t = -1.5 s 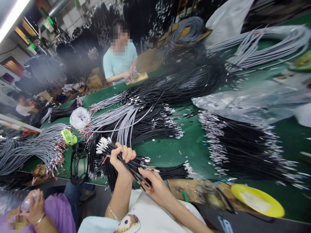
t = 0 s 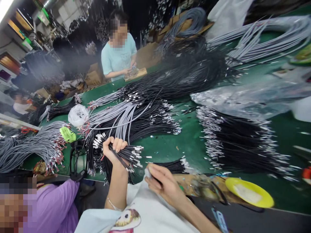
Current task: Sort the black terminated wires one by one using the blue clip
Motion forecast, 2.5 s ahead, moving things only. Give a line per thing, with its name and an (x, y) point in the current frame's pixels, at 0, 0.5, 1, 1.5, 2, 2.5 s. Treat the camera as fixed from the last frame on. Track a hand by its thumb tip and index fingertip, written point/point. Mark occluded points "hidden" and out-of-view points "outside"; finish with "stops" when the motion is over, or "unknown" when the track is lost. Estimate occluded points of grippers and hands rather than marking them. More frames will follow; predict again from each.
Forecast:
small blue-grey clip: (147, 172) (139, 173) (135, 179) (134, 182) (134, 179) (139, 181)
right hand: (151, 169)/(157, 179) (136, 168)/(140, 179) (134, 169)/(140, 183) (134, 169)/(139, 181) (130, 170)/(132, 175) (133, 172)/(143, 181)

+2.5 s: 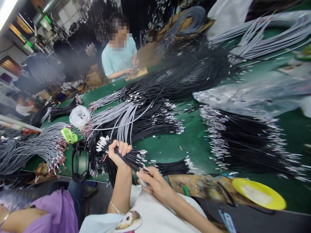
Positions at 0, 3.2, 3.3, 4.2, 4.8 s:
bundle of black wires with white tips: (121, 155) (131, 157) (132, 157) (126, 158) (125, 159)
right hand: (136, 172)/(146, 182) (142, 173)/(148, 178) (141, 172)/(146, 176) (144, 170)/(148, 177) (141, 172)/(143, 179)

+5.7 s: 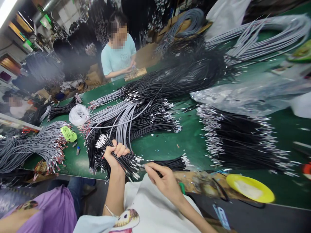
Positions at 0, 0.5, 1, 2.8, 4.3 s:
bundle of black wires with white tips: (119, 155) (121, 156) (122, 156) (125, 163) (120, 159)
left hand: (115, 148)/(113, 148) (121, 151)/(119, 150) (124, 153)/(122, 151) (86, 143)/(86, 141) (117, 148)/(117, 152)
right hand: (144, 165)/(147, 176) (138, 167)/(146, 175) (137, 169)/(144, 175) (148, 169)/(149, 180) (146, 169)/(149, 176)

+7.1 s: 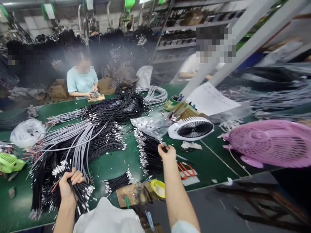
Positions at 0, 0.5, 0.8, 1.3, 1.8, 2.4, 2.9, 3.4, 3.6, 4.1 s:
bundle of black wires with white tips: (73, 183) (85, 168) (84, 170) (80, 180) (81, 182) (87, 183) (91, 179) (86, 182) (85, 182) (84, 180)
left hand: (74, 173)/(71, 174) (82, 160)/(80, 162) (81, 161)/(79, 162) (76, 171)/(75, 172) (77, 173)/(76, 174) (85, 173)/(83, 175) (87, 167)/(85, 170) (84, 173)/(82, 172) stops
right hand: (169, 136)/(165, 136) (142, 136)/(137, 140) (107, 183)/(102, 192) (90, 191)/(95, 198) (91, 193)/(96, 199) (97, 195)/(103, 204) (111, 185)/(115, 197) (98, 195)/(101, 203) (99, 195)/(100, 200) (99, 191)/(103, 200)

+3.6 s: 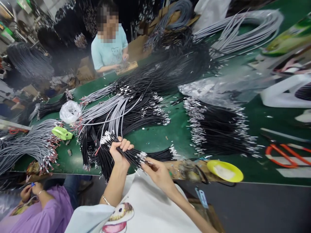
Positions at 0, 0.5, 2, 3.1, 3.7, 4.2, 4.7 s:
bundle of black wires with white tips: (123, 151) (123, 149) (119, 153) (117, 155) stops
small blue-grey clip: hidden hidden hidden (138, 161) (141, 160) (138, 166) (133, 171)
left hand: (121, 143)/(119, 142) (120, 143)/(118, 143) (119, 148)/(116, 154) (116, 145)/(114, 149) (116, 146)/(116, 149) (116, 147)/(116, 148) (113, 148)/(114, 148)
right hand: (139, 163)/(141, 167) (139, 159)/(144, 168) (144, 140)/(134, 139) (136, 163)/(135, 166) (140, 161)/(139, 165) (138, 171)/(136, 172) (135, 173)/(133, 177)

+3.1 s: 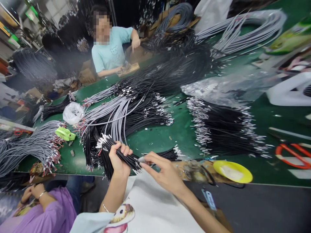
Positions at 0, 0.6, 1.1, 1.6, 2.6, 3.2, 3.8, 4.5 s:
bundle of black wires with white tips: (121, 154) (123, 156) (122, 155) (121, 155) (121, 155) (123, 155) (124, 155) (128, 154)
small blue-grey clip: (142, 160) (145, 158) (143, 165) (138, 170) (142, 165) (146, 165) (144, 159) (137, 153)
left hand: (120, 143)/(118, 147) (120, 145)/(120, 148) (120, 146)/(120, 147) (117, 147)/(118, 147) (117, 144)/(118, 147) (120, 152)/(121, 148) (121, 151)/(121, 148) (125, 144)/(125, 148)
right hand: (140, 162)/(139, 165) (144, 160)/(143, 163) (142, 169)/(140, 170) (139, 172)/(137, 175) (145, 169)/(142, 172) (146, 168)/(142, 170) (140, 163)/(142, 165) (137, 165)/(134, 153)

